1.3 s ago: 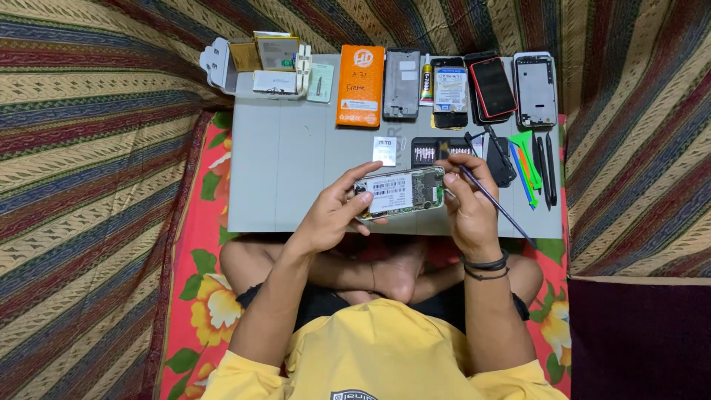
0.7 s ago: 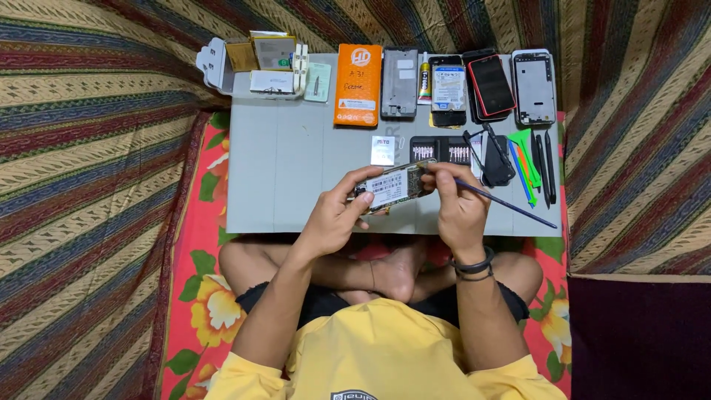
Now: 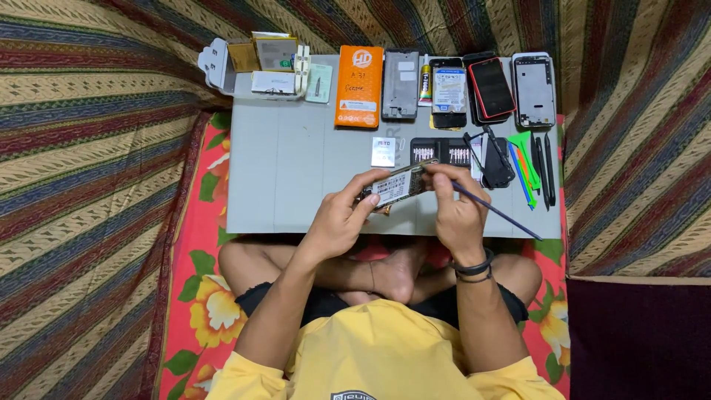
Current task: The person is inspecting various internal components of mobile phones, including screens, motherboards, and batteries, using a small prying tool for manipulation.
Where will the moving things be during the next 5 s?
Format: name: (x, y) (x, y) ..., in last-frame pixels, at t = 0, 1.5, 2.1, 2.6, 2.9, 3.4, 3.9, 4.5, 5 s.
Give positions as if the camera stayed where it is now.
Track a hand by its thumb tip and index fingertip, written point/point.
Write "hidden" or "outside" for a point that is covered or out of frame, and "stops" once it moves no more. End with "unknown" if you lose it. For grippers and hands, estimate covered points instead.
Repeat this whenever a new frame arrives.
opened phone with exposed board and white label: (392, 187) (398, 185) (394, 185) (353, 168) stops
thin purple-handled brush: (483, 203) (490, 201) (492, 202) (437, 204) (419, 184) (418, 183) stops
left hand: (374, 194)/(388, 170) (371, 196)/(386, 169) (370, 195)/(381, 168) (332, 169)/(338, 150) stops
right hand: (438, 172)/(427, 170) (449, 169)/(436, 165) (458, 171)/(447, 165) (416, 180)/(411, 172) (398, 166)/(391, 162) (395, 171)/(389, 180) (395, 166)/(390, 175) (386, 172)/(388, 182) (387, 171)/(389, 181)

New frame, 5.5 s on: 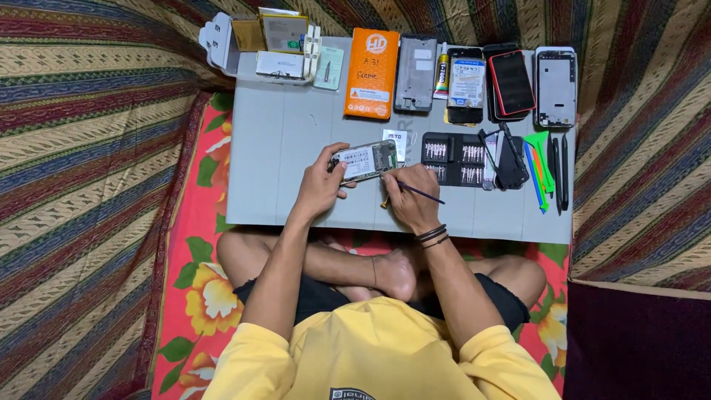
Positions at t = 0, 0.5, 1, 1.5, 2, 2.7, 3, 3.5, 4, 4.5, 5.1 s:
thin purple-handled brush: (413, 190) (408, 194) (395, 199) (404, 196) (393, 199) (404, 192) (414, 223) (426, 236) (463, 180) (500, 124) (512, 130)
copper-coloured precision screwdriver: (387, 201) (387, 201) (387, 201) (387, 201) (387, 201) (387, 201) (387, 201) (407, 203) (395, 206) (490, 99) (492, 118)
right hand: (385, 175)/(385, 178) (378, 180)/(374, 180) (364, 187)/(359, 185) (381, 176)/(380, 170) (364, 187)/(362, 185) (377, 180)/(373, 178) (402, 198)/(390, 188) (403, 215)/(397, 210) (402, 212)/(393, 205) (484, 100)/(503, 85) (482, 110)/(490, 107)

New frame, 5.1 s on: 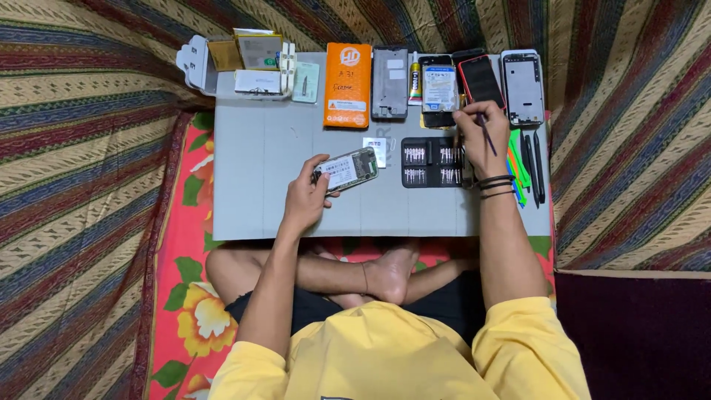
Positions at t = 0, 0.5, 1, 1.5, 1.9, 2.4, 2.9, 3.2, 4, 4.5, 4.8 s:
thin purple-handled brush: (485, 131) (450, 122) (438, 119) (434, 124) (433, 124) (434, 123) (436, 124) (439, 123) (427, 132) (430, 132) (448, 126)
copper-coloured precision screwdriver: (460, 120) (438, 112) (432, 108) (432, 107) (432, 112) (432, 112) (432, 114) (428, 114) (416, 115) (425, 111) (448, 91)
right hand: (456, 114)/(463, 111) (440, 107)/(448, 101) (428, 116)/(432, 108) (429, 116)/(431, 103) (428, 117)/(430, 103) (434, 112)/(433, 102) (436, 111)/(434, 101) (439, 109)/(437, 98) (416, 125)/(424, 123) (424, 118)/(432, 120) (445, 101)/(452, 104)

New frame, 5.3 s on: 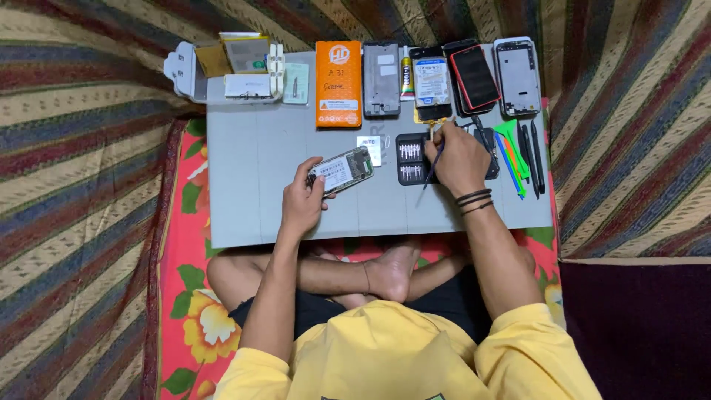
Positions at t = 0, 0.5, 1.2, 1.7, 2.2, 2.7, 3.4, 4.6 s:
thin purple-handled brush: (434, 162) (488, 178) (494, 170) (506, 164) (525, 166) (505, 176) (492, 184) (443, 200)
black plastic phone midframe: (483, 141) (483, 141) (479, 149) (477, 152) (494, 134) (453, 137) (437, 139) (397, 168)
right hand: (430, 145)/(439, 144) (482, 165)/(497, 155) (488, 163)/(499, 155) (485, 156)/(496, 152) (486, 141)/(508, 136) (470, 144)/(488, 145) (457, 150)/(476, 157) (423, 179)/(432, 174)

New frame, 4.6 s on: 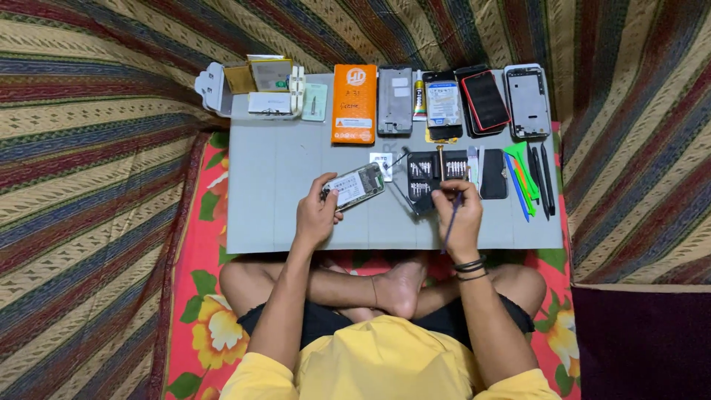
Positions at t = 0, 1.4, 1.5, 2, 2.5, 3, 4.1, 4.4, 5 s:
opened phone with exposed board and white label: (354, 187) (357, 190) (357, 190) (358, 187) (358, 187) (358, 188) (452, 215) stops
thin purple-handled brush: (453, 216) (437, 220) (436, 220) (430, 220) (428, 218) (448, 217) (498, 208) stops
black plastic phone midframe: (409, 182) (400, 191) (400, 191) (398, 191) (397, 190) (416, 186) (474, 174) stops
left hand: (334, 193)/(336, 176) (332, 194)/(333, 173) (332, 194)/(332, 172) (333, 197)/(332, 171) (330, 198)/(331, 171) (330, 198)/(331, 174) (433, 266)/(421, 220) (379, 225)/(351, 185) (389, 270)/(386, 226)
right hand: (435, 194)/(444, 190) (427, 201)/(427, 194) (426, 201)/(427, 195) (423, 204)/(421, 195) (420, 205)/(420, 192) (434, 195)/(434, 192) (489, 184)/(493, 178) stops

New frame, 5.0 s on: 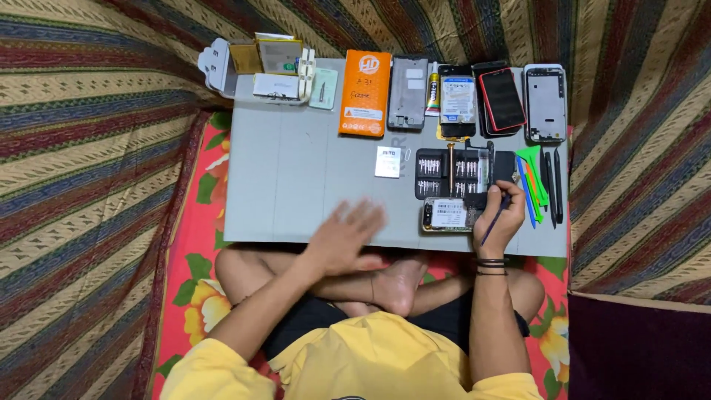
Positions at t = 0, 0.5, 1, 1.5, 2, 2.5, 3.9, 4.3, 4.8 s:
small white Mito battery: (388, 162) (388, 162) (390, 161) (373, 162) (365, 159) stops
left hand: (385, 266)/(385, 220) (366, 259)/(377, 211) (388, 178)/(393, 147) (372, 178)/(376, 151) (414, 199)/(418, 172) (394, 216)/(393, 186) (398, 212)/(390, 182) (412, 231)/(402, 194) (390, 245)/(376, 198)

